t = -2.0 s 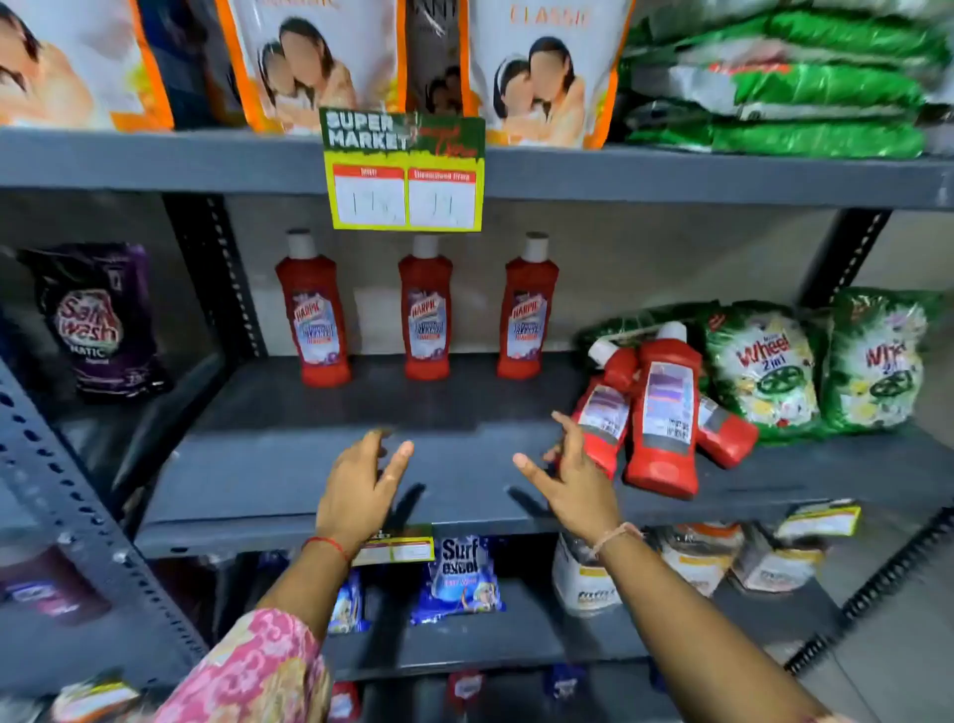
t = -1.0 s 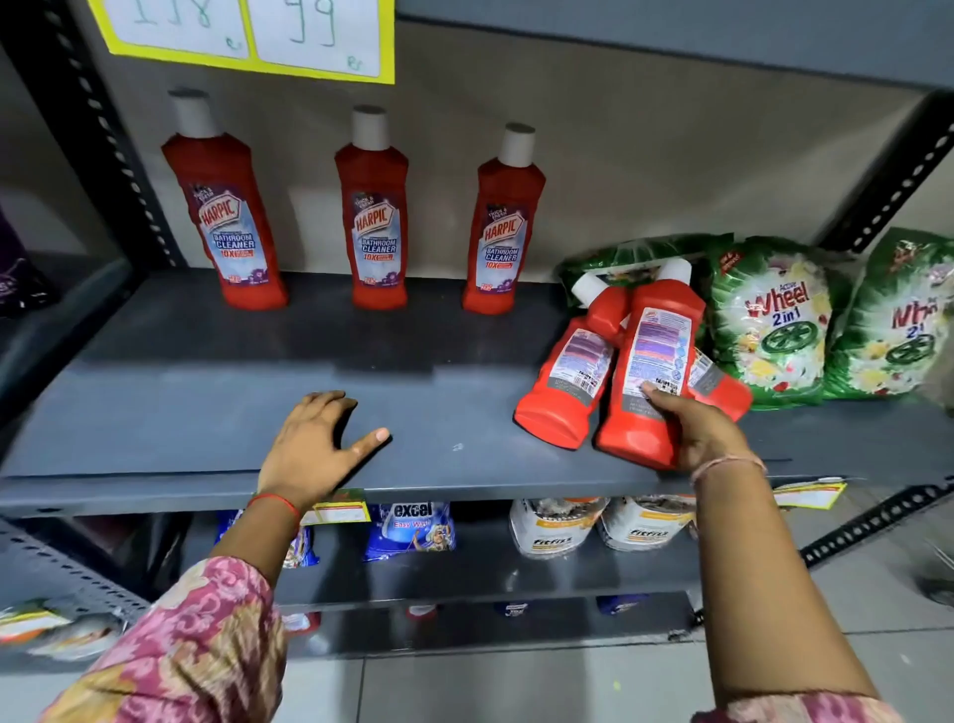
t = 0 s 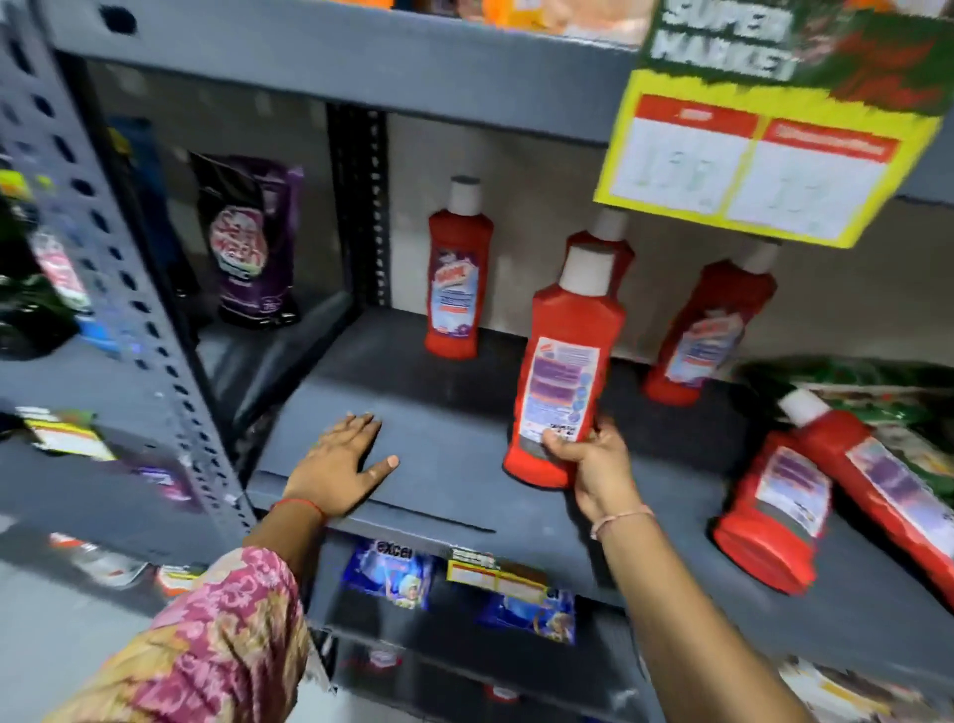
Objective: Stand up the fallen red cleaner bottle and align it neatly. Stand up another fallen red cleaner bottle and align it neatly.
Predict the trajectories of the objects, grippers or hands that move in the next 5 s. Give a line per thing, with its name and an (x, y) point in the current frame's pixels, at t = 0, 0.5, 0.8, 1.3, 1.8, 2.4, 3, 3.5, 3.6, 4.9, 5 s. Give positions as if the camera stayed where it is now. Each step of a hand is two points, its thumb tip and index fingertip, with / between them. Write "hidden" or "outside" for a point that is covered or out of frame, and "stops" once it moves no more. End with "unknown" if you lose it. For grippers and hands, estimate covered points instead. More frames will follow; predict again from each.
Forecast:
red Harpic cleaner bottle: (562, 373) (456, 299) (447, 310) stops
red Harpic cleaner bottle: (887, 484) (887, 484) (887, 484) (887, 484) (887, 484) (887, 484) (887, 484) (873, 485) (868, 484) (699, 349) (657, 343)
left hand: (398, 455)/(378, 413) (392, 453)/(369, 403) (393, 454)/(371, 404) (395, 454)/(371, 404) (394, 452)/(370, 402) (393, 452)/(369, 404) (465, 482)/(440, 428) (662, 533)/(632, 472) (660, 533)/(631, 472) (494, 479)/(477, 431) (469, 472)/(451, 424)
right hand: (537, 443)/(560, 408) (434, 360)/(457, 328) (427, 370)/(447, 340) (400, 366)/(479, 358) (414, 393)/(452, 366) (448, 394)/(453, 366) (556, 473)/(608, 421) (912, 526)/(937, 483) (952, 529)/outside (682, 406)/(713, 387) (636, 404)/(667, 385)

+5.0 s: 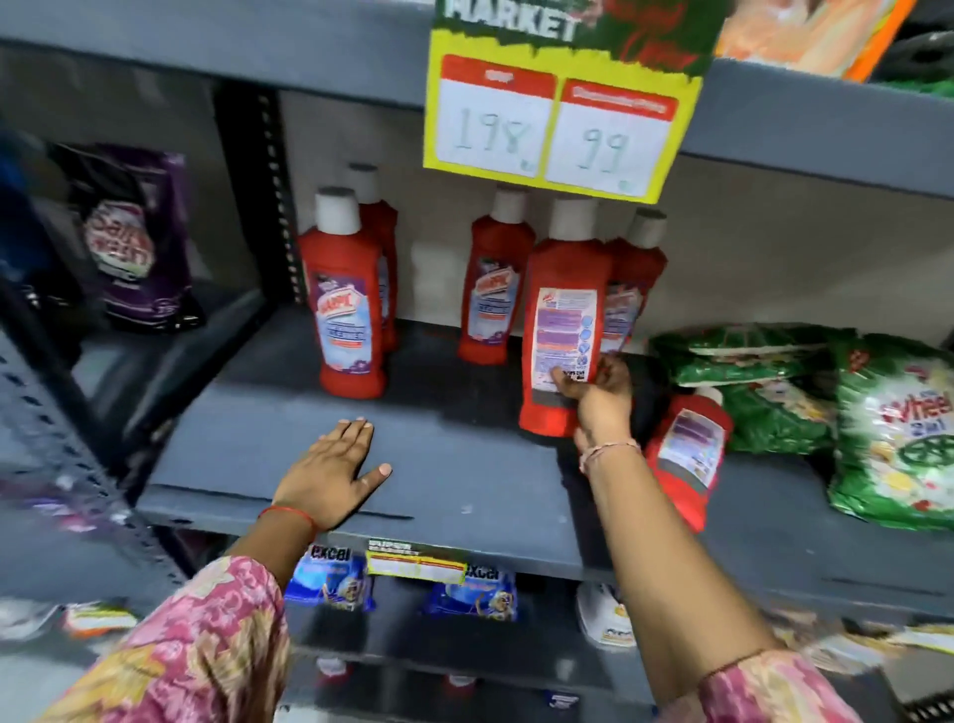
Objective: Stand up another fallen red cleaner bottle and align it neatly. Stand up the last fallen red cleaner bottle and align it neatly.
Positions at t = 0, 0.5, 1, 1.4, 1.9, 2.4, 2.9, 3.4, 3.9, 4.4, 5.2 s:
red Harpic cleaner bottle: (565, 321) (505, 317) (498, 318) (495, 322) (535, 334) (490, 317) stops
red Harpic cleaner bottle: (689, 455) (689, 455) (689, 455) (689, 455) (689, 455) (677, 459) (664, 451) (658, 353) (649, 351) (638, 340) (631, 342)
left hand: (389, 462)/(370, 417) (385, 459)/(367, 412) (387, 459)/(367, 412) (387, 460)/(367, 413) (419, 478)/(401, 426) (431, 476)/(414, 426) (488, 482)/(466, 429) stops
right hand: (547, 380)/(575, 359) (485, 375)/(514, 353) (452, 394)/(523, 359) (468, 407)/(491, 385) (528, 428)/(532, 403) (681, 436)/(703, 419) (652, 454)/(655, 449) (626, 405)/(647, 376) (575, 416)/(673, 401) (572, 406)/(659, 397) (618, 427)/(617, 401)

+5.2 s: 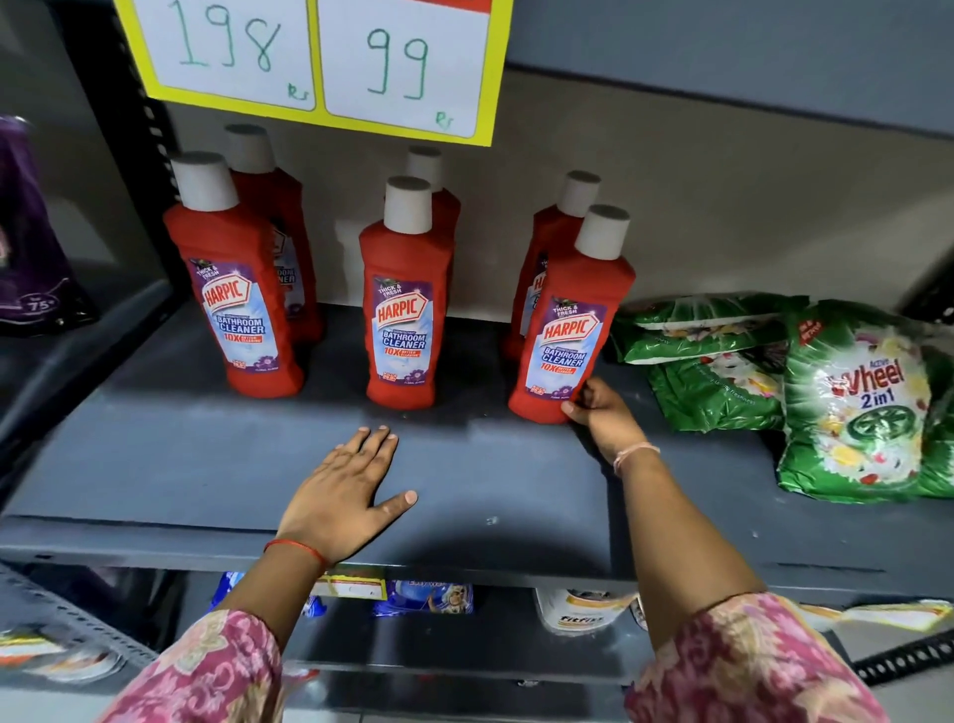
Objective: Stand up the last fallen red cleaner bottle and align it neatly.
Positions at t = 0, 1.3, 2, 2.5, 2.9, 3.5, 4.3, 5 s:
red Harpic cleaner bottle: (234, 283) (234, 283) (234, 283) (234, 283) (234, 283) (234, 283) (169, 353) (142, 365)
red Harpic cleaner bottle: (404, 298) (404, 298) (411, 298) (400, 364) (401, 386) stops
red Harpic cleaner bottle: (572, 321) (600, 410) (620, 424) stops
left hand: (414, 486)/(393, 423) (406, 485)/(389, 428) (222, 473)/(199, 417) (221, 471)/(196, 417) (220, 473)/(196, 419) (142, 458)/(139, 428) stops
right hand: (562, 413)/(562, 384) (564, 544)/(606, 458) (399, 406)/(433, 369) (384, 480)/(400, 431) (374, 511)/(398, 457) (224, 437)/(291, 384) (199, 481)/(234, 421) (173, 502)/(238, 429)

